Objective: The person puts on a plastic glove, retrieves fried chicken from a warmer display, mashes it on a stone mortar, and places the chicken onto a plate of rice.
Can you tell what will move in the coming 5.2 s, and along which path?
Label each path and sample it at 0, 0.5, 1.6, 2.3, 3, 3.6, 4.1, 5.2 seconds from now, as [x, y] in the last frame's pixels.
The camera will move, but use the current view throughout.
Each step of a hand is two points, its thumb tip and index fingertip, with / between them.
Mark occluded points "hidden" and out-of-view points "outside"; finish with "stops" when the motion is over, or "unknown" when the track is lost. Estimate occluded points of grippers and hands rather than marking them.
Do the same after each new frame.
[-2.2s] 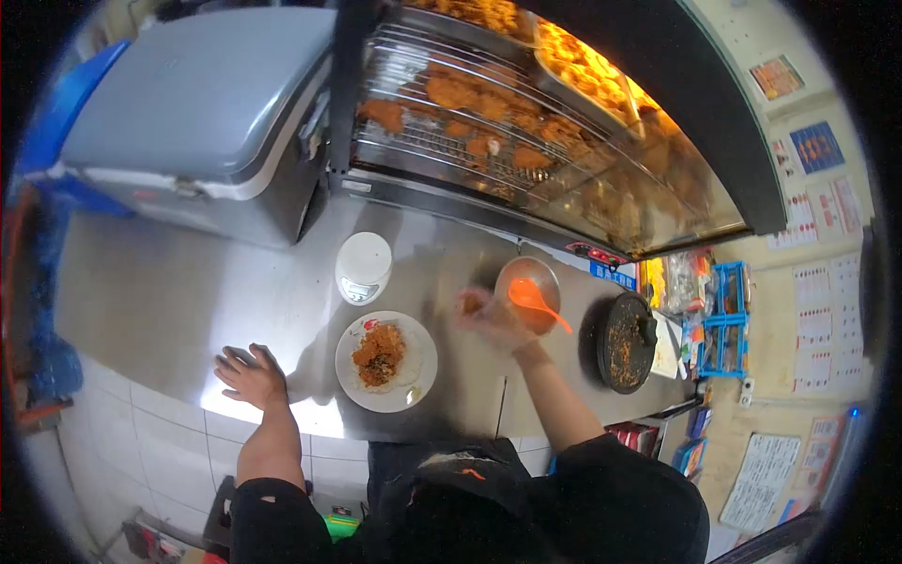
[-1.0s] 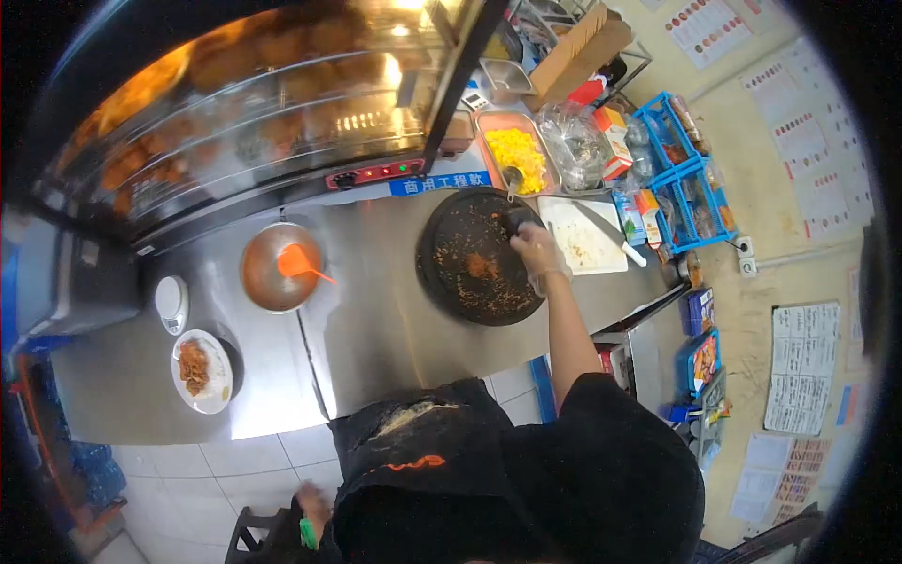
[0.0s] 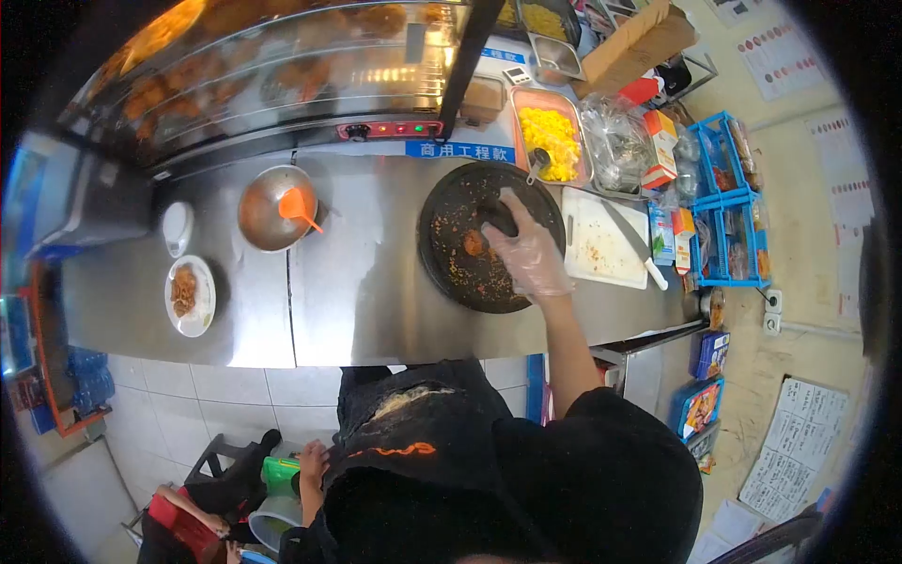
small fried chicken piece: [474, 243] hidden [467, 245] [224, 312] [178, 295] [178, 287] hidden hidden
black stone pestle: [499, 220] [467, 228] [520, 231] stops
left hand: [321, 443]/[321, 440] [289, 429]/[288, 424] [317, 440]/[317, 436] [307, 473]/[309, 470] [271, 482]/[273, 479] [213, 438]/[216, 434] [165, 416]/[168, 413] [173, 410]/[176, 407]
right hand: [488, 232]/[506, 196] [461, 240]/[481, 210] [464, 241]/[476, 206] [217, 328]/[212, 314] [167, 302]/[171, 300] [172, 311]/[174, 308] [161, 307]/[156, 292] [164, 312]/[163, 298]

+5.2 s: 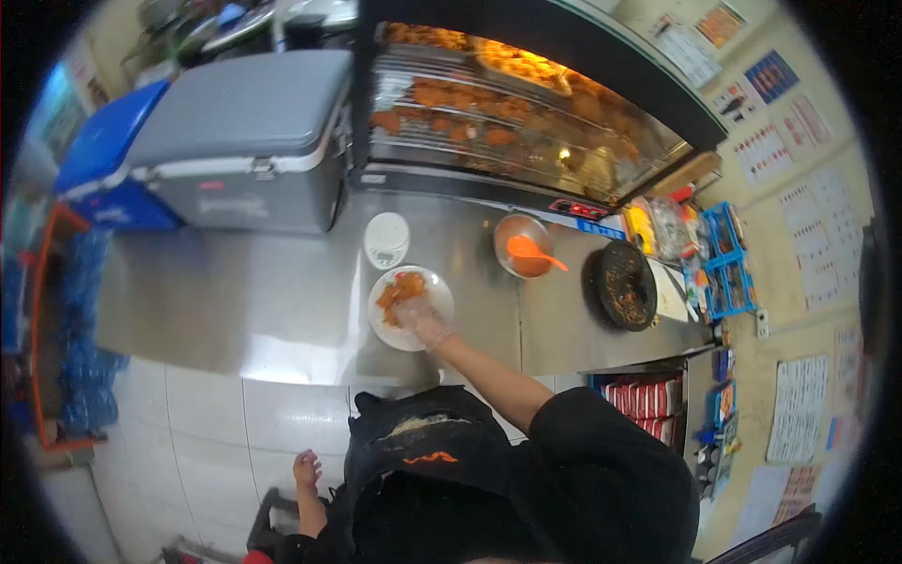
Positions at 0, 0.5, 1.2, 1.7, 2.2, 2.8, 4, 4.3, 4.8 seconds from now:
small clear sauce packet: hidden hidden hidden hidden hidden hidden [742, 214] [728, 231] [717, 360]
sliding glass warmer door: [599, 141] [599, 141] [571, 148] [491, 110] [437, 103] stops
left hand: [311, 451]/[310, 448] [349, 297]/[333, 288] [588, 141]/[554, 109] [493, 105]/[467, 80] [543, 222]/[538, 214] [643, 307]/[637, 306] [652, 313]/[646, 312] [698, 299]/[692, 293] [711, 366]/[705, 366]
right hand: [400, 320]/[397, 303] [570, 276]/[567, 291] [629, 334]/[625, 338] [637, 332]/[630, 337] [640, 364]/[632, 371] [744, 282]/[740, 282] [744, 212]/[743, 210] [730, 235]/[730, 229] [725, 354]/[728, 357]

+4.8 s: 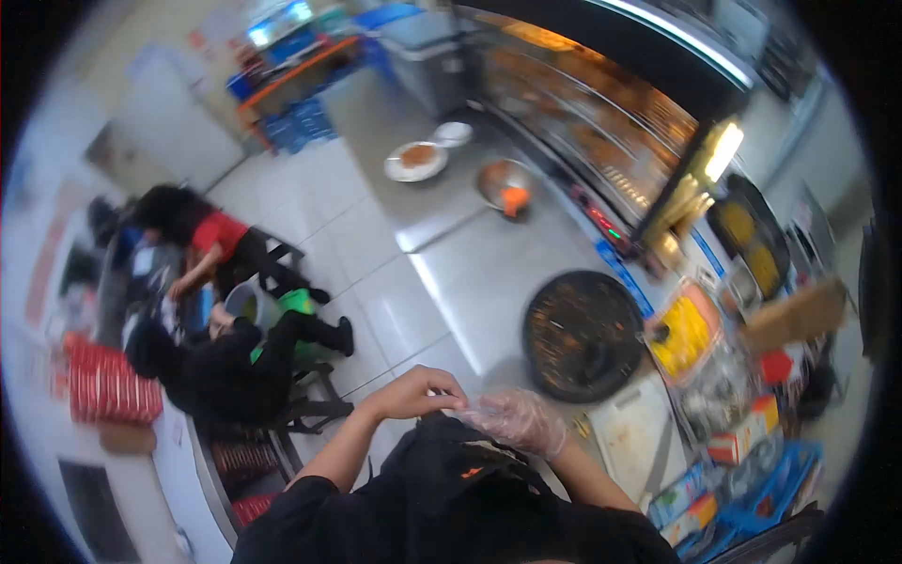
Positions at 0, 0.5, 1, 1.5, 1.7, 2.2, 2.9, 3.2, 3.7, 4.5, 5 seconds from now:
small clear sauce packet: [471, 409] [299, 387] [289, 345] [317, 247] [335, 230] [372, 201] [362, 202] [362, 194] [360, 150] [391, 133] [415, 135]
left hand: [459, 406]/[462, 406] [298, 393]/[305, 393] [284, 351]/[287, 350] [316, 249]/[318, 252] [336, 234]/[337, 236] [366, 208]/[368, 205] [358, 198]/[358, 200] [353, 183]/[354, 184] [354, 143]/[352, 147] [361, 126]/[359, 136] [310, 219]/[306, 225]
right hand: [487, 422]/[475, 415] [317, 378]/[323, 381] [295, 347]/[303, 351] [318, 244]/[323, 251] [337, 226]/[340, 233] [367, 205]/[378, 211] [363, 204]/[365, 211] [368, 201]/[369, 207] [358, 159]/[369, 155] [396, 122]/[392, 133] [414, 125]/[414, 140]

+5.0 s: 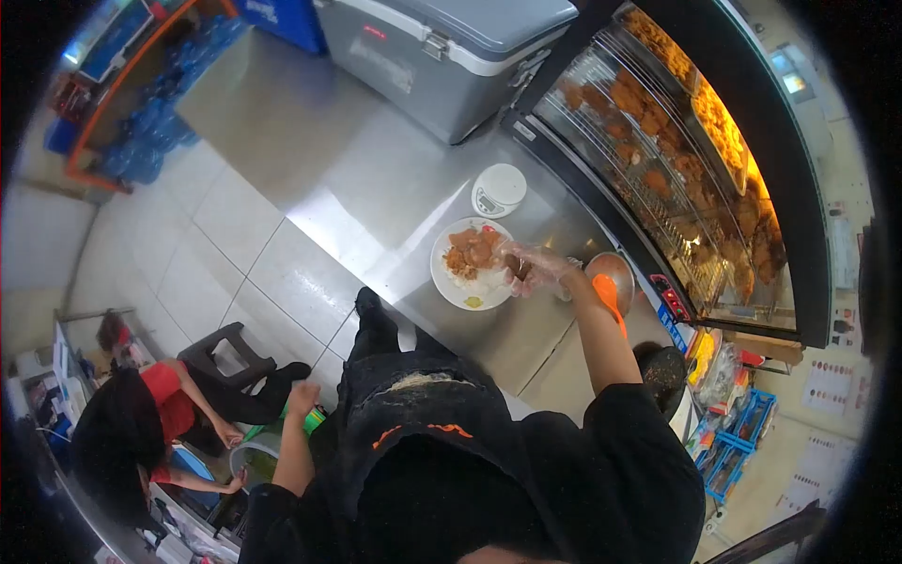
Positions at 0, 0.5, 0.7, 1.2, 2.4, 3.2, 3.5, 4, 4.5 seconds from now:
small clear sauce packet: [516, 264] [502, 252] [495, 250] [507, 262] [498, 240] [501, 255] stops
left hand: [320, 386]/[317, 392] [313, 375]/[314, 377] [314, 367]/[313, 370] [320, 384]/[320, 384] [320, 384]/[320, 384] [320, 386]/[320, 388] [320, 380]/[321, 382] [321, 388]/[321, 394] [321, 389]/[321, 386]
right hand: [514, 245]/[504, 262] [495, 229]/[494, 253] [486, 227]/[483, 249] [498, 241]/[502, 264] [476, 223]/[476, 238] [500, 262]/[497, 269] [491, 257]/[494, 266] [493, 257]/[495, 257] [494, 264]/[493, 264]

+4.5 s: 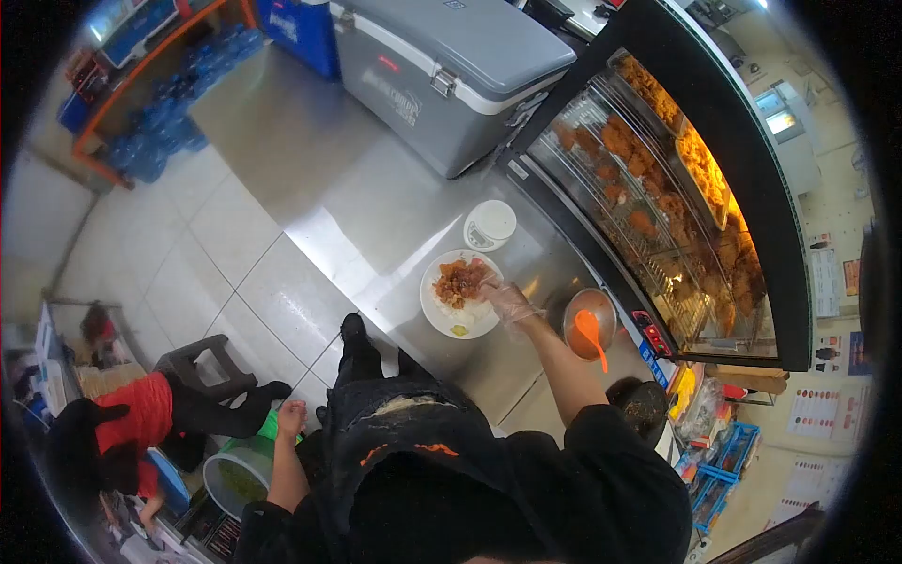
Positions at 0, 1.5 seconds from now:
small clear sauce packet: [486, 282] [401, 235]
left hand: [304, 405]/[303, 403] [260, 386]/[264, 381]
right hand: [481, 293]/[480, 294] [385, 237]/[389, 238]

